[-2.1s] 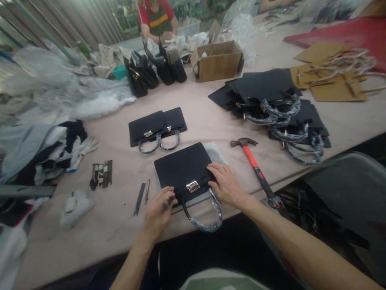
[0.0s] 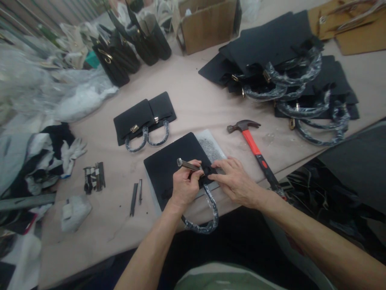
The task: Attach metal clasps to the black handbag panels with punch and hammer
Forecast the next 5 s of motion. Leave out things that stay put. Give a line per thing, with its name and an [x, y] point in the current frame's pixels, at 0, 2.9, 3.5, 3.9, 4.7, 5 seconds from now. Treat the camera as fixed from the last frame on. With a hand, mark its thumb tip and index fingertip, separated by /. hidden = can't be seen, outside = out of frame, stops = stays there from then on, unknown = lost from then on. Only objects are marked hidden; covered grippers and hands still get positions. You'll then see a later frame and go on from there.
black handbag panel with wrapped handle: [177, 164] hidden [177, 173] stops
two-pronged metal punch: [189, 166] hidden [101, 204] [105, 212] stops

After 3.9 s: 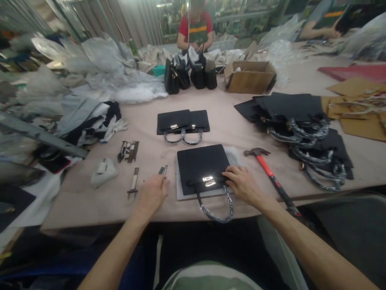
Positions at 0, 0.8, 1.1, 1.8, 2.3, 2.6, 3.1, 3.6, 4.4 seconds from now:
flat dark chisel punch: [161, 172] [161, 172] [161, 172] [159, 174] [158, 175] [158, 174] [184, 165] [198, 170] [199, 173]
left hand: [166, 180]/[165, 181] [192, 188]/[195, 190] [189, 190]/[195, 193] [158, 180]/[160, 178] [156, 185]/[154, 183] [158, 185]/[154, 184] [192, 173]/[185, 166] [204, 176]/[203, 173] [203, 177]/[204, 175]
right hand: [228, 180]/[222, 176] [232, 178]/[225, 181] [234, 180]/[228, 185] [226, 182]/[221, 177] [219, 177]/[216, 175] [219, 177]/[216, 176] [221, 177]/[217, 176] [225, 173]/[221, 173] [224, 174]/[221, 174]

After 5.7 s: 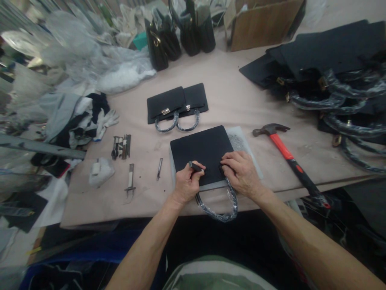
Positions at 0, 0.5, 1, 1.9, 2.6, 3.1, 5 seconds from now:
claw hammer with red and black handle: [289, 159] [289, 159] [289, 159] [289, 159] [287, 154] [279, 158] [291, 165]
left hand: [201, 171]/[204, 169] [203, 172]/[205, 169] [202, 172]/[205, 169] [200, 169]/[203, 167] [203, 172]/[205, 170] [204, 172]/[206, 170] [218, 166]/[216, 163]
right hand: [225, 165]/[220, 165] [223, 166]/[220, 165] [223, 167]/[219, 165] [215, 182]/[206, 177] [281, 155]/[284, 155] [264, 170]/[273, 180] [225, 174]/[231, 164]

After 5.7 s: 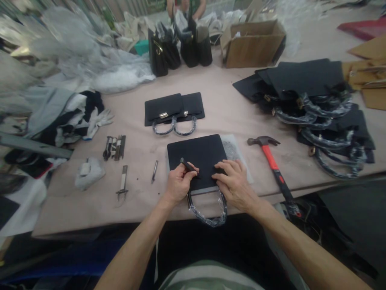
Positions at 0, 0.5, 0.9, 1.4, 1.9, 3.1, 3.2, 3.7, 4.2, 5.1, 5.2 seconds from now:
flat dark chisel punch: [188, 166] [188, 166] [189, 167] [188, 165] [186, 165] [193, 168] [193, 168] [191, 165] [191, 161] [195, 169] [197, 173]
left hand: [195, 171]/[195, 170] [196, 172]/[197, 169] [196, 171]/[197, 169] [195, 170]/[197, 169] [193, 170]/[194, 168] [199, 173]/[201, 170] [199, 173]/[201, 171] [198, 171]/[199, 169] [199, 170]/[199, 167] [199, 173]/[202, 172] [201, 175]/[204, 173]
right hand: [220, 180]/[212, 178] [215, 177]/[205, 177] [214, 177]/[202, 176] [217, 178]/[204, 176] [217, 179]/[202, 177] [217, 184]/[207, 184] [219, 185]/[210, 185] [215, 185]/[203, 182] [215, 185]/[202, 180] [216, 186]/[208, 180] [215, 184]/[209, 179]

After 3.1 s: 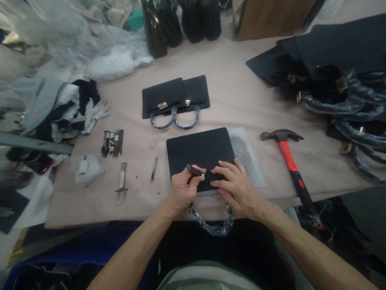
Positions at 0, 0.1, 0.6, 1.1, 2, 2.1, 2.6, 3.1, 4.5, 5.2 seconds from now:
flat dark chisel punch: [194, 170] [194, 170] [192, 166] [193, 162] [197, 170] [199, 175] [202, 166] [219, 163] [218, 167] [217, 170]
left hand: [201, 175]/[204, 172] [201, 175]/[204, 173] [200, 173]/[201, 171] [201, 171]/[201, 169] [202, 176]/[205, 174] [204, 178]/[207, 175] [203, 176]/[207, 173] [186, 178]/[194, 173] [188, 179]/[196, 172] [189, 179]/[195, 172]
right hand: [222, 187]/[210, 187] [224, 189]/[213, 188] [219, 188]/[206, 184] [220, 188]/[205, 182] [221, 190]/[212, 183] [220, 188]/[213, 181] [203, 176]/[200, 173] [208, 173]/[209, 167] [207, 174]/[208, 173] [206, 177]/[208, 176]

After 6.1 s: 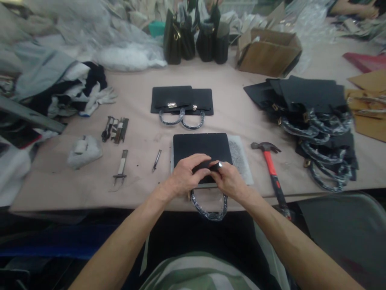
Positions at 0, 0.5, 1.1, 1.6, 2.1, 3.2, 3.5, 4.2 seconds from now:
claw hammer with red and black handle: [273, 176] [273, 176] [274, 177] [286, 175] outside [270, 172] stops
flat dark chisel punch: [215, 167] [211, 167] [213, 166] [216, 168] [214, 165] [184, 143] [141, 144] [132, 153]
thin round silver punch: [157, 160] [157, 160] [157, 160] [157, 160] [157, 160] [157, 160] [157, 160] [159, 152]
left hand: [206, 169]/[212, 159] [210, 170]/[212, 168] [210, 169]/[212, 168] [213, 171]/[215, 169] [211, 170]/[213, 170] [185, 143]/[183, 145] [143, 150]/[142, 151] [164, 151]/[161, 156]
right hand: [211, 170]/[207, 169] [243, 173]/[242, 165] [270, 181]/[273, 177] [286, 169]/[278, 178] outside/[366, 201] [216, 178]/[212, 166] stops

